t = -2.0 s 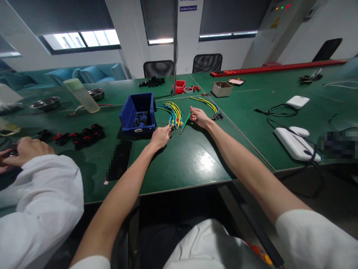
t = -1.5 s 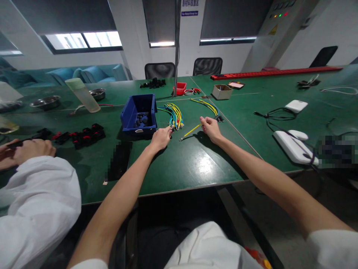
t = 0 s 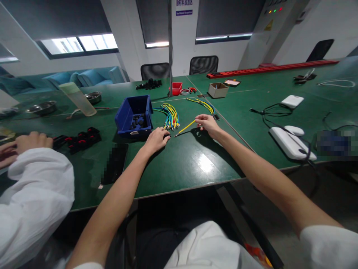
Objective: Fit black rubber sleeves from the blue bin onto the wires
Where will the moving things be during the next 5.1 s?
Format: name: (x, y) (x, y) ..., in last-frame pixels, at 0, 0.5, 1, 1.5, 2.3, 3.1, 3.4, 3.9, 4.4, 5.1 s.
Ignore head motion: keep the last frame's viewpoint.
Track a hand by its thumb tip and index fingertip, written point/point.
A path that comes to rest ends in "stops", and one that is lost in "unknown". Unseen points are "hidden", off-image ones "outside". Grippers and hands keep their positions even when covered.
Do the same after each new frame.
black rubber sleeve: (168, 135) (168, 135) (167, 135) (167, 135) (168, 134) (168, 134) (167, 134) (173, 132) stops
left hand: (170, 137)/(171, 136) (170, 137)/(171, 136) (168, 136)/(169, 135) (170, 136)/(170, 134) (171, 136)/(171, 134) (172, 136)/(171, 134) (172, 136)/(171, 133) (171, 136)/(174, 129) (171, 135)/(173, 130) (170, 133)/(170, 129)

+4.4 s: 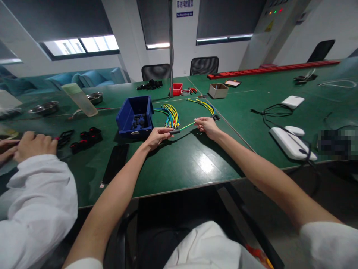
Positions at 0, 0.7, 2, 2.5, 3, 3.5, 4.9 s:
black rubber sleeve: (175, 132) (173, 130) (178, 135) (180, 135) (184, 133) stops
left hand: (172, 135)/(173, 130) (170, 133)/(171, 129) (177, 139)/(178, 134) (179, 139)/(178, 139) stops
right hand: (194, 121)/(196, 122) (191, 120)/(195, 125) (181, 135)/(180, 133) (180, 135)/(183, 133) stops

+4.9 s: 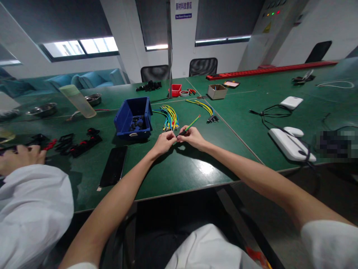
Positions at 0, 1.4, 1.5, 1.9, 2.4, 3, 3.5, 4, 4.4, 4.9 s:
yellow-green wire: (190, 126) (190, 114) (189, 113) (190, 113) (186, 113) (186, 112) (190, 111) (202, 105) (205, 104) (206, 105)
black rubber sleeve: (183, 133) (187, 126) (186, 126) (189, 123) (187, 124) (188, 123) (191, 121) (202, 116) (206, 114) (208, 114)
left hand: (177, 139)/(175, 142) (176, 140)/(180, 138) (175, 139)/(178, 137) (173, 137)/(175, 130) (174, 140)/(173, 131) (172, 139)/(171, 132) (173, 139)/(171, 131) (172, 138)/(170, 129) (171, 138)/(171, 134) (171, 137)/(171, 133)
right hand: (177, 138)/(180, 134) (184, 131)/(184, 117) (184, 130)/(183, 117) (187, 128)/(186, 117) (186, 129)/(184, 120) (187, 128)/(185, 118) (189, 126)/(189, 119) (199, 119)/(201, 112) (204, 118)/(206, 111) (208, 118)/(208, 114)

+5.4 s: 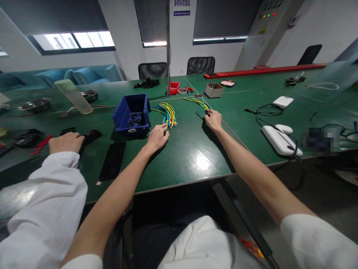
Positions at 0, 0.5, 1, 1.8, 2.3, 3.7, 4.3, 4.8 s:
left hand: (168, 132)/(169, 129) (169, 133)/(169, 129) (169, 133)/(169, 129) (168, 132)/(170, 129) (167, 133)/(167, 128) (163, 131)/(160, 129) (162, 130)/(161, 127) (167, 130)/(167, 125)
right hand: (207, 116)/(207, 112) (207, 116)/(208, 112) (207, 117)/(209, 113) (207, 116)/(207, 114) (213, 113)/(212, 109) (216, 112)/(217, 109) (211, 115)/(211, 111) (175, 126)/(174, 126)

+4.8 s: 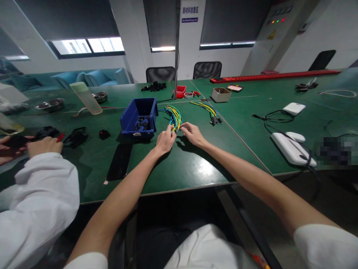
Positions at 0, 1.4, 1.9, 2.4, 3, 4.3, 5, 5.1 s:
yellow-green wire: (175, 119) (189, 106) (188, 106) (189, 106) (191, 106) (196, 106) stops
left hand: (174, 133)/(174, 128) (151, 121)/(148, 127) (149, 123)/(150, 121) (150, 120)/(148, 119) (148, 120)/(144, 116) (148, 120)/(148, 119) (146, 115)/(146, 118) (146, 115)/(146, 117)
right hand: (182, 129)/(181, 129) (185, 119)/(183, 119) (184, 120)/(183, 119) (185, 119)/(184, 118) (187, 119)/(186, 118) (184, 120)/(189, 111) stops

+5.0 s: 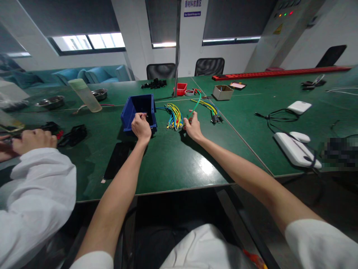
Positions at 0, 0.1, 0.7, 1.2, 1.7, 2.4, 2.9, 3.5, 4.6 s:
yellow-green wire: (196, 105) (196, 105) (194, 105) (198, 107) (199, 106) (199, 105) (195, 109) (198, 108) (205, 107)
black rubber sleeve: (143, 116) (143, 116) (171, 130) (172, 131) (171, 133) (169, 134) (170, 135) (168, 136) (170, 132)
left hand: (144, 114)/(144, 116) (144, 113)/(144, 116) (175, 132)/(175, 130) (174, 131)/(174, 130) (175, 133)/(174, 134) (171, 136)/(174, 134) (169, 137)/(173, 137) (166, 137)/(172, 137) (173, 134)/(175, 133)
right hand: (185, 119)/(189, 112) (185, 119)/(189, 112) (184, 120)/(186, 117) (186, 122)/(190, 121) (187, 122)/(191, 120) (186, 123)/(189, 121) (186, 126)/(190, 124) (187, 125)/(191, 123) (188, 124)/(193, 123)

